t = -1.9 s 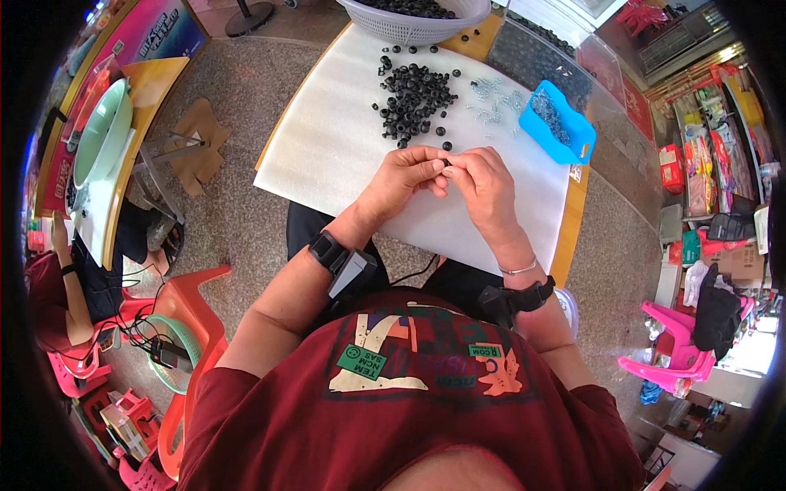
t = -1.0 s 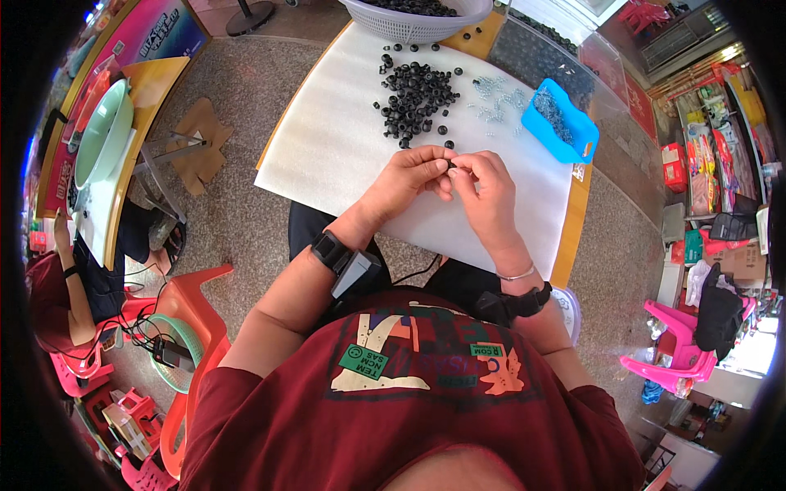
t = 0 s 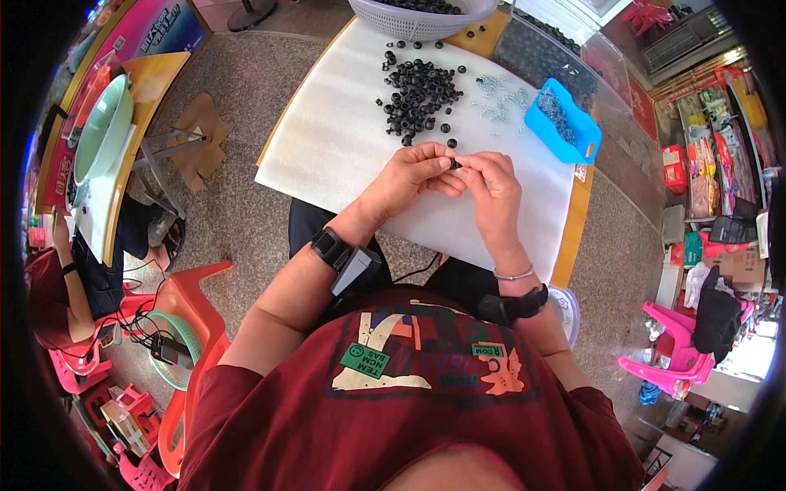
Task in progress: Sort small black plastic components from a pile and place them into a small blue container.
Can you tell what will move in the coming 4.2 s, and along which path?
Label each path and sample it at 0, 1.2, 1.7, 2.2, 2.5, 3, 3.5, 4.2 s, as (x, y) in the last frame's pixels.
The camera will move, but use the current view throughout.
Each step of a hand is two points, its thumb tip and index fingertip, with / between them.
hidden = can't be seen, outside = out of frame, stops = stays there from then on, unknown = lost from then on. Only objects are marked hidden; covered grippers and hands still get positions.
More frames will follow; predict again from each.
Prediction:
round black plastic cap: (453, 163) (439, 156) (442, 156) (452, 160) stops

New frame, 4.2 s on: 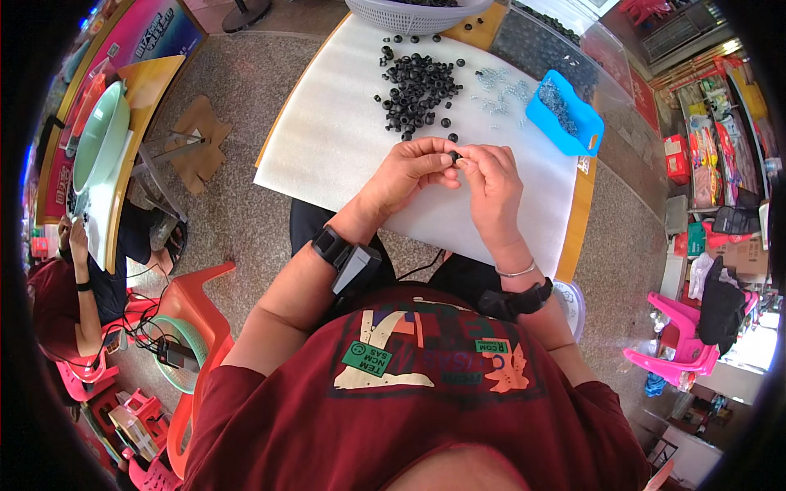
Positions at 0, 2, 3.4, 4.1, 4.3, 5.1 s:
round black plastic cap: (453, 137) (453, 137) (446, 152) (445, 147) (449, 150) (428, 134)
left hand: (447, 155)/(459, 151) (445, 156)/(458, 153) (437, 153)/(449, 149) (438, 147)/(448, 141) (440, 150)/(450, 144) (419, 134)/(430, 127)
right hand: (465, 162)/(464, 151) (597, 40)/(605, 34) (464, 167)/(461, 157) (482, 144)/(482, 139) (467, 151)/(468, 147) (456, 149)/(459, 143)

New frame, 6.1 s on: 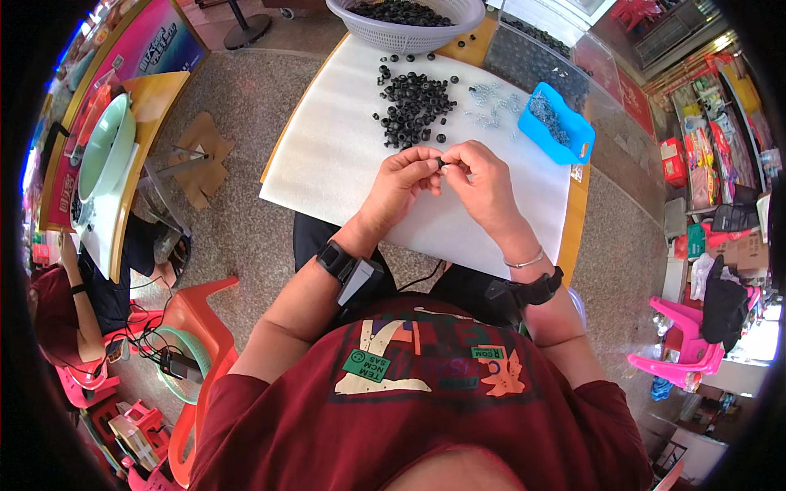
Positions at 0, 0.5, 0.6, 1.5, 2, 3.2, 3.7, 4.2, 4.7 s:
round black plastic cap: (441, 137) (441, 137) (441, 137) (441, 137) (441, 137) (445, 163) stops
left hand: (432, 162)/(441, 156) (447, 169)/(457, 163) (449, 173)/(460, 169) (441, 169)/(451, 167) (434, 165)/(445, 155) stops
right hand: (454, 167)/(454, 162) (453, 176)/(457, 173) (451, 180)/(455, 174) (449, 183)/(450, 168) (551, 74)/(555, 73) (453, 169)/(448, 156) (479, 164)/(479, 159) (498, 155)/(497, 148) (492, 151)/(495, 144)

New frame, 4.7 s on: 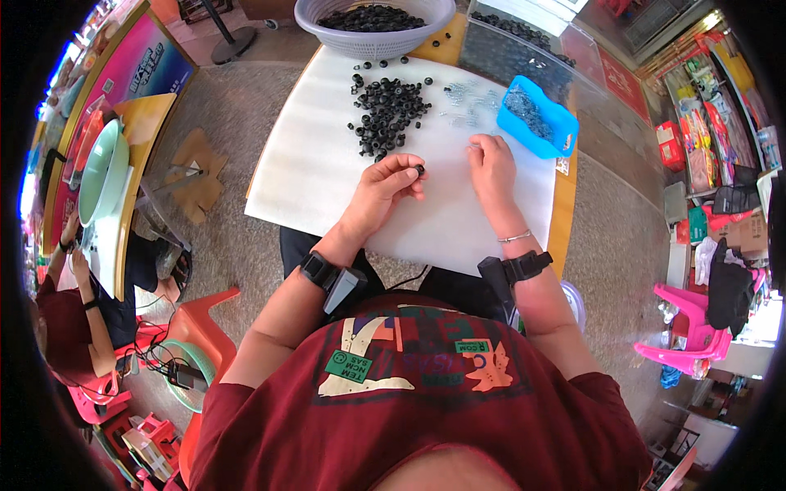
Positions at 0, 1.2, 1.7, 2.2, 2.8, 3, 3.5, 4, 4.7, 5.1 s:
small black plastic insert: hidden hidden (428, 144) (434, 158) (424, 164) (425, 165) hidden hidden hidden hidden
left hand: (413, 172)/(422, 164) (413, 168)/(422, 162) (408, 164)/(416, 156) (409, 166)/(418, 158) (411, 167)/(419, 160) (412, 167)/(419, 160) (415, 170)/(424, 163) (420, 172)/(427, 169) (421, 176)/(435, 183) (404, 164)/(418, 166)
right hand: (472, 150)/(476, 143) (438, 138)/(439, 129) (432, 147)/(427, 140) (436, 163)/(428, 154) (431, 168)/(430, 164) (429, 172)/(428, 163) (433, 172)/(430, 164) (432, 176)/(430, 168) stops

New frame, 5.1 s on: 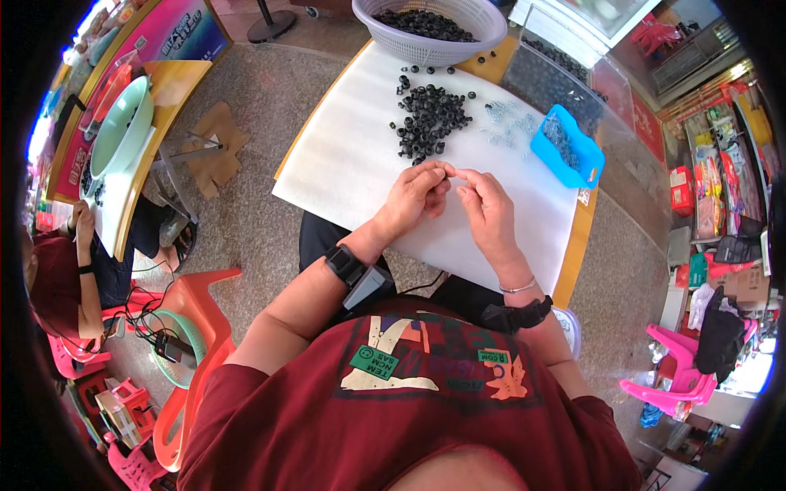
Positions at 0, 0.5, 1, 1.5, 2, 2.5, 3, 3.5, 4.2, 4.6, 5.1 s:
round black plastic cap: (438, 147) (438, 147) (438, 147) (438, 148) (458, 170) (457, 179) (458, 181) (459, 182) (460, 181) (463, 186) (463, 191)
left hand: (440, 171)/(453, 175) (450, 182)/(463, 174) (453, 184)/(465, 180) (464, 200)/(472, 204) (445, 172)/(457, 168) (445, 178)/(451, 175) (444, 179)/(451, 176) (446, 179)/(454, 176) (446, 178)/(456, 175) (452, 185)/(460, 181) (455, 191)/(465, 187)
right hand: (463, 191)/(461, 179) (461, 189)/(460, 176) (580, 74)/(587, 67) (446, 156)/(445, 145) (463, 178)/(464, 164) (508, 177)/(512, 166) (518, 188)/(522, 181) (520, 193)/(523, 186) (514, 226)/(510, 222) (489, 203)/(489, 198) (468, 197)/(473, 195)

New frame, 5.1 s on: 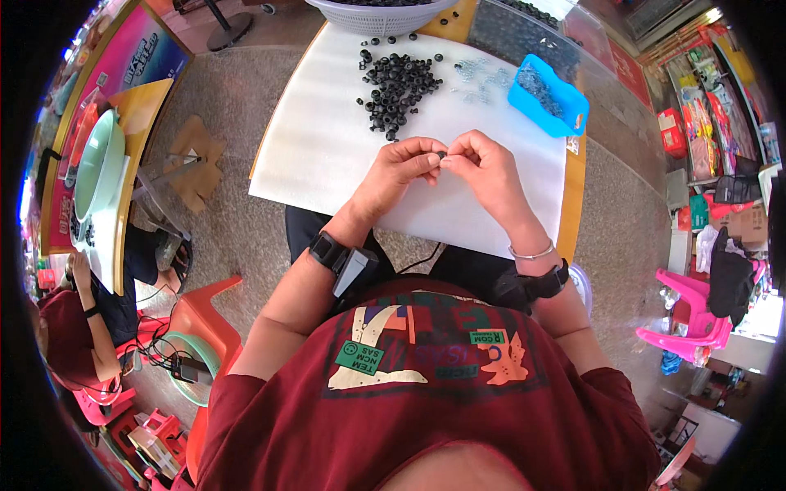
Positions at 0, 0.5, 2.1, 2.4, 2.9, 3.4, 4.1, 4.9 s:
round black plastic cap: (441, 155) (452, 185) (434, 146) (434, 146) (431, 147) (429, 148) (423, 143) hidden
left hand: (435, 157)/(444, 152) (446, 184)/(455, 180) (426, 148)/(437, 140) (426, 146)/(437, 141) (433, 151)/(446, 151) (423, 147)/(437, 144) (416, 139)/(434, 135) (411, 139)/(427, 137)
right hand: (448, 161)/(454, 158) (443, 122)/(445, 118) (445, 150)/(443, 142) (447, 152)/(441, 142) (447, 155)/(444, 150) (450, 156)/(449, 143) (452, 157)/(449, 146) (453, 163)/(452, 152)

